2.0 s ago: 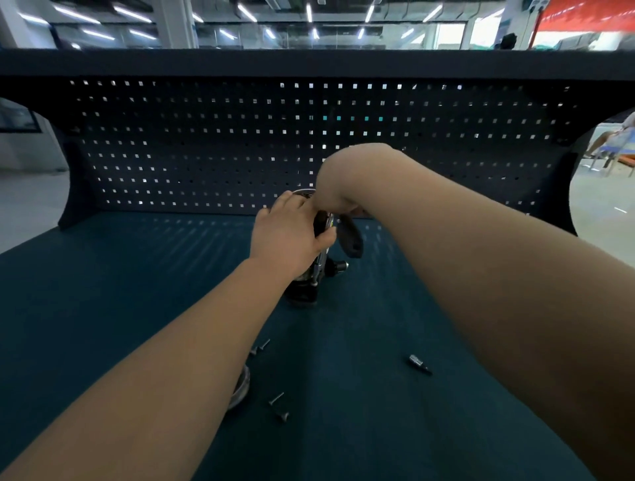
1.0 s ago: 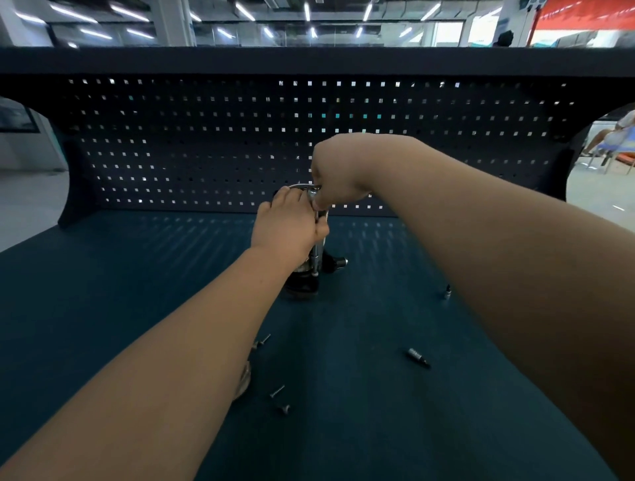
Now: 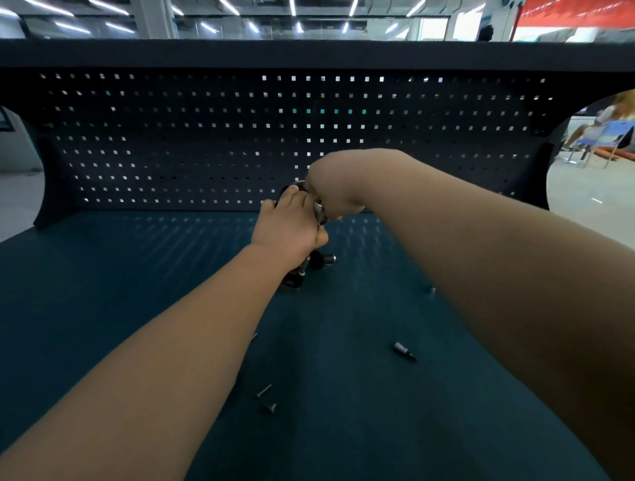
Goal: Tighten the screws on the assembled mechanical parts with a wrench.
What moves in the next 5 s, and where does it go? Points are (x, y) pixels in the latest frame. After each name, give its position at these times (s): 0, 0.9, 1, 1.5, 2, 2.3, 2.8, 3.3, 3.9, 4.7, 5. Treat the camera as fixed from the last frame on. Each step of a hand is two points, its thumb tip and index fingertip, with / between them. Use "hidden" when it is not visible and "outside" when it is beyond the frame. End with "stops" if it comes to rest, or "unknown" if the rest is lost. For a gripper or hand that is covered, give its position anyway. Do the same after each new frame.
ratchet wrench with extension and black handle: (319, 212) (287, 200) (310, 239) (299, 208) (366, 238) (369, 260) (334, 215) (321, 210) (301, 210) (295, 225) (288, 225)
compressor assembly with silver cylinder and black housing: (297, 241) (276, 233) (274, 232) (277, 231) (272, 231) (268, 225) (272, 225) stops
left hand: (318, 219)/(307, 200) (292, 213)/(274, 195) (290, 220)/(272, 194) (291, 214)/(277, 192) (299, 229)/(274, 187) (285, 230)/(263, 185) (291, 226)/(265, 187) (291, 227)/(264, 189) (299, 229)/(280, 197) (301, 235)/(267, 198) (305, 223)/(269, 195)
right hand: (326, 218)/(334, 210) (288, 198)/(303, 200) (274, 192)/(299, 199) (307, 204)/(306, 207) (332, 214)/(345, 221) (356, 243)/(354, 243) (319, 227)/(321, 227) (312, 217)/(311, 217) (299, 223)/(294, 218) (300, 208)/(300, 209) (288, 210)/(292, 198)

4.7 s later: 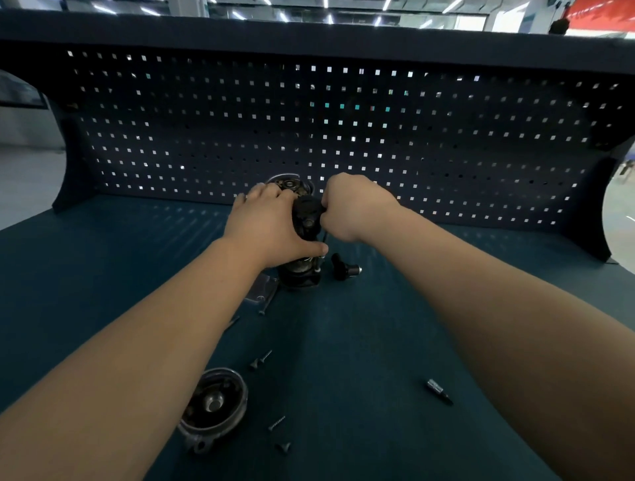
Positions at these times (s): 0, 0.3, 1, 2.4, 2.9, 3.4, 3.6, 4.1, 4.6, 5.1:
ratchet wrench with extension and black handle: (324, 236) (317, 235) (300, 232) (315, 205) (318, 205) (314, 204) (356, 225) (362, 223) hidden hidden
left hand: (330, 247)/(293, 200) (334, 233)/(296, 198) (328, 233)/(304, 201) (322, 224)/(293, 199) (325, 226)/(295, 199) (324, 229)/(294, 199) (329, 229)/(297, 199) stops
right hand: (332, 216)/(333, 218) (318, 219)/(324, 204) (320, 201)/(333, 208) (313, 219)/(323, 210) (324, 207)/(326, 203) (322, 209)/(327, 203) (324, 199)/(338, 196) (328, 199)/(345, 199) (321, 194)/(338, 197) (317, 207)/(322, 190)

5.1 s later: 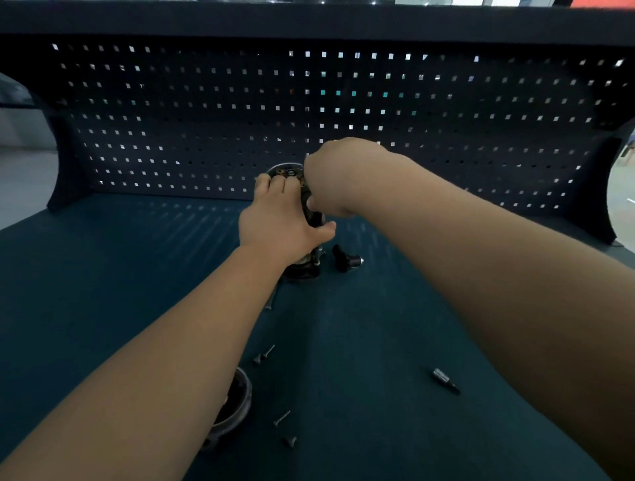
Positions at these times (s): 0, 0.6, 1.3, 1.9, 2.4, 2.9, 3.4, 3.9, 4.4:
ratchet wrench with extension and black handle: hidden hidden hidden (313, 196) (414, 179) (378, 168) (344, 158) (374, 180) (457, 249)
left hand: (333, 219)/(297, 190) (330, 215)/(290, 182) (327, 216)/(292, 184) (321, 218)/(292, 186) (324, 219)/(289, 188) (331, 224)/(293, 188) (313, 217)/(290, 184) (313, 213)/(290, 184) (331, 225)/(295, 179)
right hand: (316, 197)/(320, 180) (321, 189)/(332, 186) (314, 184)/(328, 182) (304, 206)/(303, 203) (305, 185)/(319, 183) (324, 179)/(320, 182) (304, 200)/(294, 206) (311, 180)/(308, 174) (446, 222)/(436, 228)

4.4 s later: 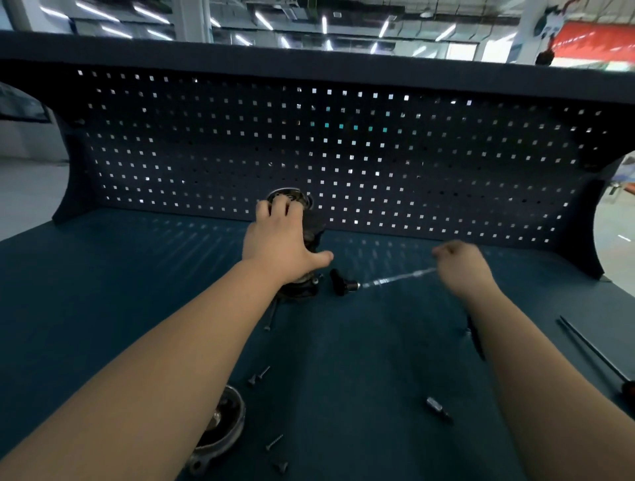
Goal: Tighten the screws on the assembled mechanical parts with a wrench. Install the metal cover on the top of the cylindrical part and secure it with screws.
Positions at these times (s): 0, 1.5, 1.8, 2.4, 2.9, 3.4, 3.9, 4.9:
ratchet wrench with extension and black handle: (451, 278) hidden hidden (474, 342) stops
compressor assembly with silver cylinder and black housing: (301, 245) (370, 313) (380, 322) (364, 323) (363, 349) (350, 342) (356, 325) (378, 359)
left hand: (331, 250)/(298, 204) (344, 269)/(326, 248) (360, 296)/(351, 283) (359, 296)/(326, 283) (354, 289)/(342, 320) (343, 298)/(315, 327) (343, 303)/(314, 289) (232, 456)/(231, 365)
right hand: (440, 251)/(431, 257) (411, 317)/(406, 283) (439, 314)/(415, 292) (440, 266)/(395, 293) (383, 270)/(380, 297) (376, 294)/(369, 315) (387, 308)/(382, 285) (396, 370)/(421, 328)

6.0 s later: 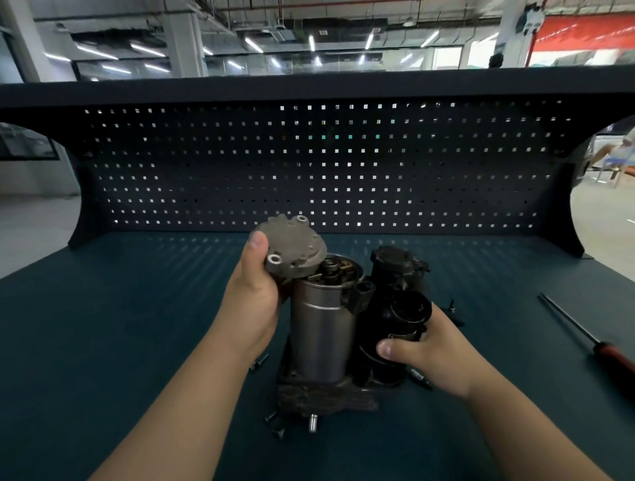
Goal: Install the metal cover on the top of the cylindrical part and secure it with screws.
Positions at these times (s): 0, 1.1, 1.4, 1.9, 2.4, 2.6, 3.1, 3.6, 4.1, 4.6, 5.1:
compressor assembly with silver cylinder and black housing: (345, 334) (334, 340) (308, 340) (283, 365) (278, 395) (318, 359) (328, 354) (319, 313) (327, 318) (321, 324) (320, 328)
round grey metal cover: (290, 247) (294, 292) (272, 276) (259, 276) (277, 309) (398, 247) (389, 252) (391, 223) (392, 232) (385, 231) (387, 235)
left hand: (267, 231)/(303, 229) (270, 284)/(309, 261) (270, 279)/(283, 267) (277, 290)/(256, 277) (318, 330)/(223, 251) (360, 363)/(257, 259) (382, 391)/(333, 296) (356, 354)/(299, 278) (358, 359)/(302, 282) (322, 300)/(317, 269) (324, 294)/(315, 274)
right hand: (377, 350)/(380, 307) (365, 357)/(364, 312) (339, 319)/(332, 282) (307, 212)/(319, 184) (256, 336)/(248, 236) (392, 236)/(405, 189) (410, 229)/(383, 206) (415, 199)/(375, 175) (423, 209)/(380, 186) (399, 215)/(381, 195) (389, 217)/(387, 194)

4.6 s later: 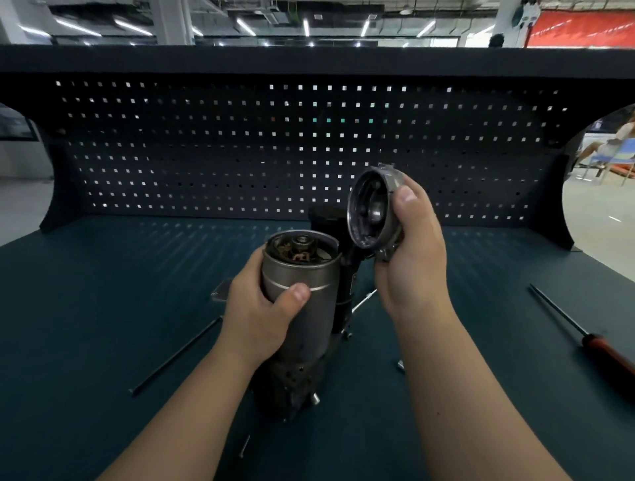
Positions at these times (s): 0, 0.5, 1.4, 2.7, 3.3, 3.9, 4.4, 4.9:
compressor assembly with silver cylinder and black housing: (305, 312) (304, 317) (300, 330) (295, 332) (300, 330) (316, 324) (297, 340) (291, 359)
round grey metal cover: (376, 211) (378, 215) (307, 232) (296, 257) (298, 265) (325, 267) (297, 287) (299, 291)
left hand: (306, 287)/(302, 255) (308, 281)/(300, 260) (315, 295)/(300, 256) (321, 302)/(292, 256) (357, 311)/(282, 256) (374, 307)/(297, 250) (364, 329)/(276, 265) (337, 352)/(267, 288)
right hand: (391, 194)/(372, 174) (380, 196)/(379, 173) (292, 189)/(290, 190) (256, 232)/(241, 235) (261, 255)/(248, 217) (293, 234)/(267, 232) (263, 253)/(240, 231) (193, 203)/(209, 214)

